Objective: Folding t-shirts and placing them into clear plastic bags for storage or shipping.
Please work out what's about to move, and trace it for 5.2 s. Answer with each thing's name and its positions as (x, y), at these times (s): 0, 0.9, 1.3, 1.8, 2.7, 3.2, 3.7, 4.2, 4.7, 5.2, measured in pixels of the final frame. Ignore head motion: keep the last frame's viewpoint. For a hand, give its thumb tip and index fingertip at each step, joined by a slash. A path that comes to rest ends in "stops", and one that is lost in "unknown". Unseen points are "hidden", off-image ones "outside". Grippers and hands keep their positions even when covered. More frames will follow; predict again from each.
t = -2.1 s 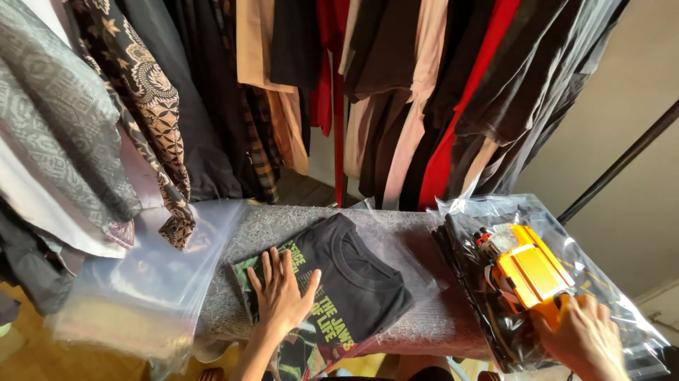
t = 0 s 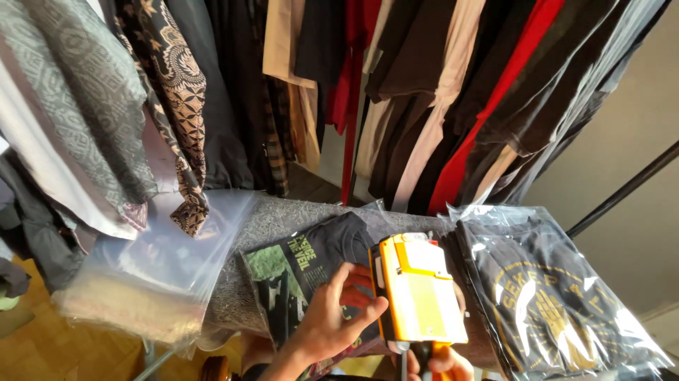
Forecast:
yellow price label gun: (418, 293) (394, 290) (384, 302) (380, 312) (372, 303) (371, 299) (368, 305) (368, 309) (373, 282) (372, 279)
left hand: (381, 300)/(374, 281) (348, 280)/(347, 282) (339, 279)/(337, 254) (331, 274)/(337, 264) (326, 261)/(333, 252) (326, 261)/(333, 261) (325, 261)/(332, 255) (332, 267)/(339, 266) (316, 278)/(315, 271) (317, 279)/(314, 271)
right hand: (433, 354)/(407, 330) (407, 325)/(397, 336) (390, 356)/(382, 352) (395, 362)/(384, 340) (396, 348)/(390, 337) (396, 345)/(395, 333) (395, 347)/(393, 325) (394, 351)/(391, 336) (395, 318)/(409, 328) (392, 314)/(391, 311)

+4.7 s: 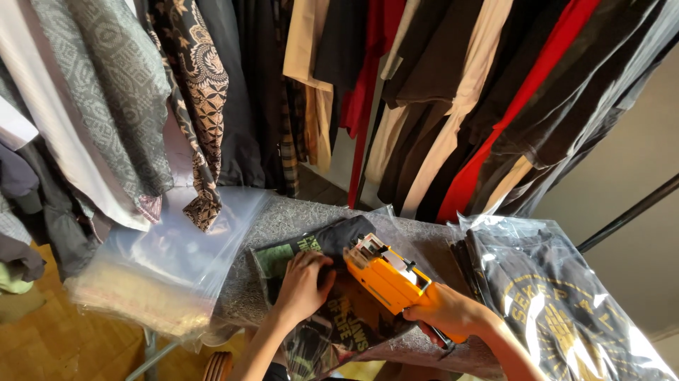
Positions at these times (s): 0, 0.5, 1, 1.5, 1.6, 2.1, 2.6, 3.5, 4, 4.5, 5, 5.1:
yellow price label gun: (388, 278) (387, 276) (387, 274) (391, 274) (390, 274) (400, 272) (427, 259) (427, 267) (428, 272) stops
bagged black t-shirt with green print: (342, 296) (342, 296) (342, 296) (347, 295) (350, 295) (361, 286) (360, 266) outside (595, 303) (605, 306) (591, 294) (601, 294)
left hand: (331, 272)/(329, 265) (331, 272)/(328, 265) (296, 255)/(278, 246) (283, 255)/(261, 275) (282, 256)/(261, 282) (303, 244)/(271, 256) (278, 235)/(271, 241) (417, 196)/(426, 186) (470, 240)/(462, 239) outside (542, 361)/(524, 288) (545, 368)/(521, 291)
right hand: (409, 315)/(423, 325) (407, 311)/(405, 308) (408, 310)/(412, 317) (409, 312)/(413, 317) (409, 312)/(412, 317) (413, 313)/(424, 322) (422, 297)/(441, 295) (486, 313)/(474, 290) (628, 319)/(615, 301) (532, 225)/(533, 207) (547, 278)/(564, 257) (542, 278)/(557, 251)

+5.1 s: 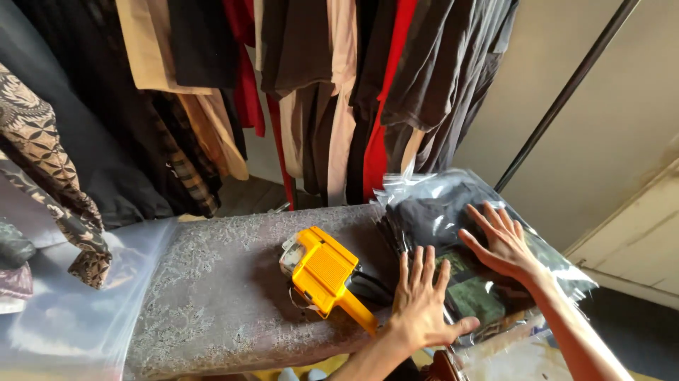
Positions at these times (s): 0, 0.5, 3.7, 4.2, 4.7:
bagged black t-shirt with green print: (475, 252) (471, 267) stops
dark gray Nine Inch Nails t-shirt: hidden hidden (200, 193) (254, 300) (271, 313)
white wire hanger: hidden hidden outside (310, 272) (333, 285)
left hand: (476, 321)/(443, 254) (455, 278)/(428, 216) (18, 288)/(39, 328) (299, 355)/(290, 367) (302, 252)/(299, 253)
right hand: (461, 234)/(470, 204) (474, 260)/(488, 228) (343, 347)/(343, 323) (299, 300)/(296, 290) (342, 294)/(334, 297)

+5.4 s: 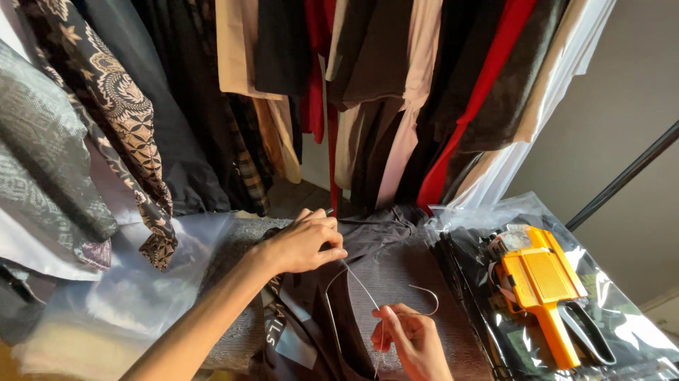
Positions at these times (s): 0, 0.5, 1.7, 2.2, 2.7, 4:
dark gray Nine Inch Nails t-shirt: (313, 312) (311, 303) (317, 316) (324, 281) (320, 280) (316, 308)
white wire hanger: (373, 307) (396, 298) (585, 199) outside outside hidden
left hand: (346, 256)/(336, 253) (321, 191)/(315, 198) (357, 233)/(342, 242) (342, 280)/(343, 279) (351, 297)/(350, 290) (325, 219)/(329, 210)
right hand: (386, 310)/(373, 315) (412, 314)/(396, 313) (648, 283)/(644, 285) unknown

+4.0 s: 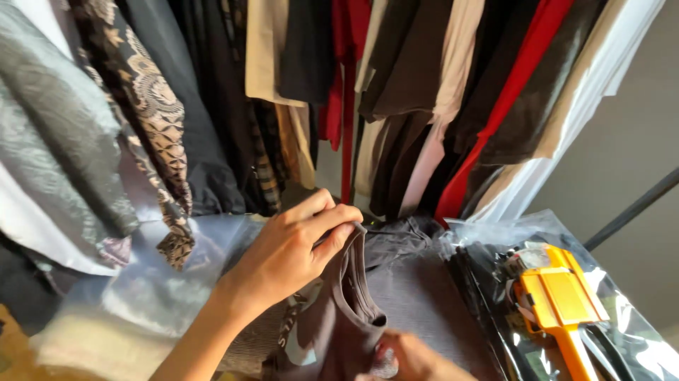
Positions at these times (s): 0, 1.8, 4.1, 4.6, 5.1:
dark gray Nine Inch Nails t-shirt: (334, 317) (422, 374) (291, 324) (310, 269) (328, 292)
left hand: (351, 230)/(355, 221) (203, 84)/(188, 65) unknown
right hand: (402, 341)/(397, 331) (676, 203)/(669, 184) (644, 263)/(635, 257) (578, 116)/(575, 119) (426, 173)/(426, 172)

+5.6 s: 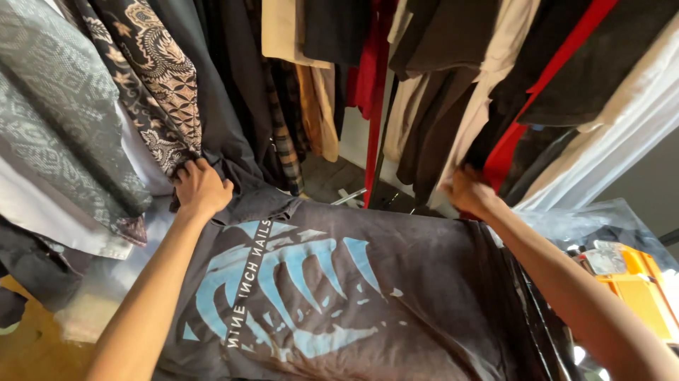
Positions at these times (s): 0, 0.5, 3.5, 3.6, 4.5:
dark gray Nine Inch Nails t-shirt: (334, 291) (328, 303) (315, 306) (319, 302) (318, 279)
left hand: (228, 180)/(198, 167) (198, 219)/(176, 218) unknown
right hand: (444, 187)/(455, 182) (440, 230)/(456, 236) (464, 284)/(478, 283) (453, 262)/(468, 264) (432, 204)/(439, 201)

